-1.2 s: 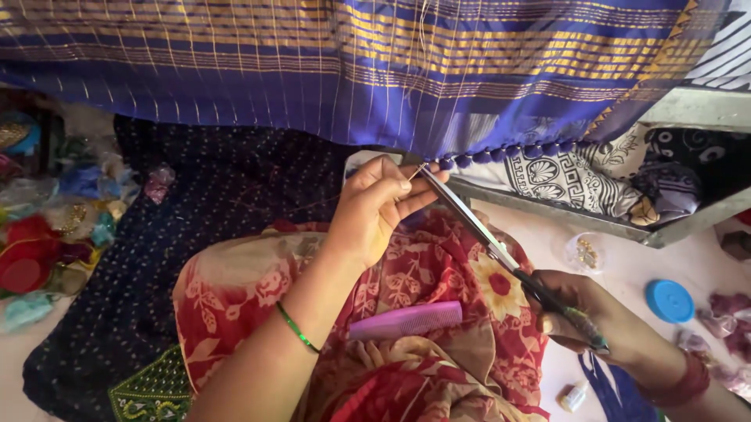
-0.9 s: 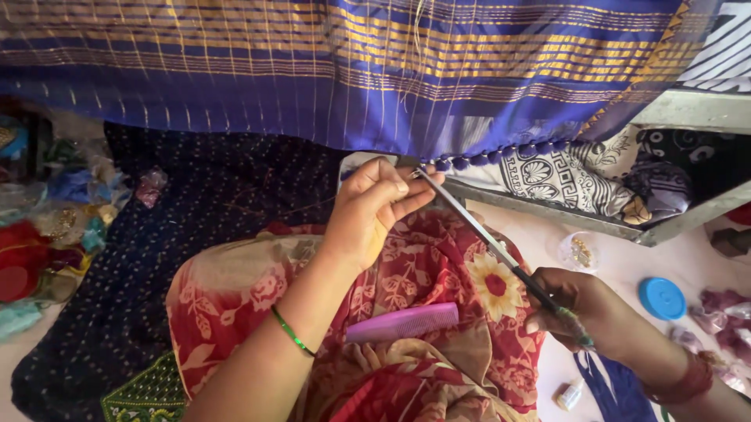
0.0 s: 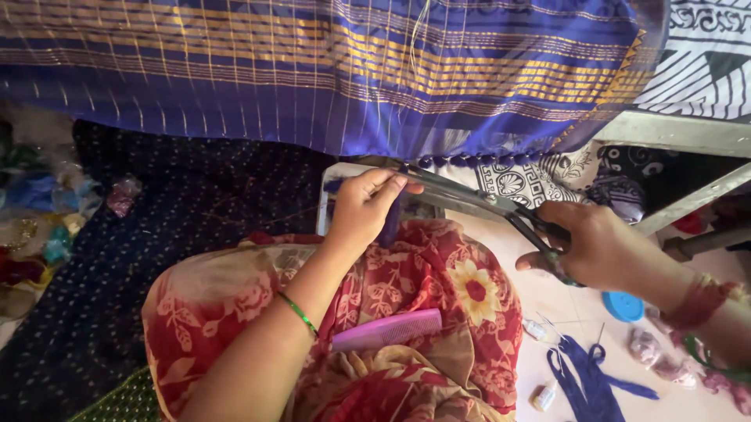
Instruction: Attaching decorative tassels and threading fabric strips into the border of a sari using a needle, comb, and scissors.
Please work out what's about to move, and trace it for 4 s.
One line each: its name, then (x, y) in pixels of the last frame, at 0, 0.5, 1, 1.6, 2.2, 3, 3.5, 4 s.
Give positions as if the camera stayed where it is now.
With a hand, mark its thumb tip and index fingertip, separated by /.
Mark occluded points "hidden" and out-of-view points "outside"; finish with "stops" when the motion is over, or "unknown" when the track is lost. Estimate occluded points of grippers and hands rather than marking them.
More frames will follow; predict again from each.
black-handled scissors: (499, 205) (493, 206) (488, 292) (449, 365) stops
dark blue thread bundle: (391, 220) (397, 213) (363, 267) (326, 325) (411, 308) (524, 284) (547, 306) (553, 319)
left hand: (402, 179)/(412, 183) (405, 186)/(414, 189) (356, 256)/(364, 264) (282, 358)/(296, 359) (320, 211)/(301, 190) (336, 255)/(335, 229) (425, 155)/(435, 162) (448, 198)/(444, 194)
right hand: (516, 267)/(547, 231) (506, 267)/(537, 231) (514, 332)/(506, 298) (368, 297)/(353, 288) (498, 202)/(493, 189) (656, 271)/(613, 274) (694, 321)/(677, 308) (629, 303)/(646, 295)

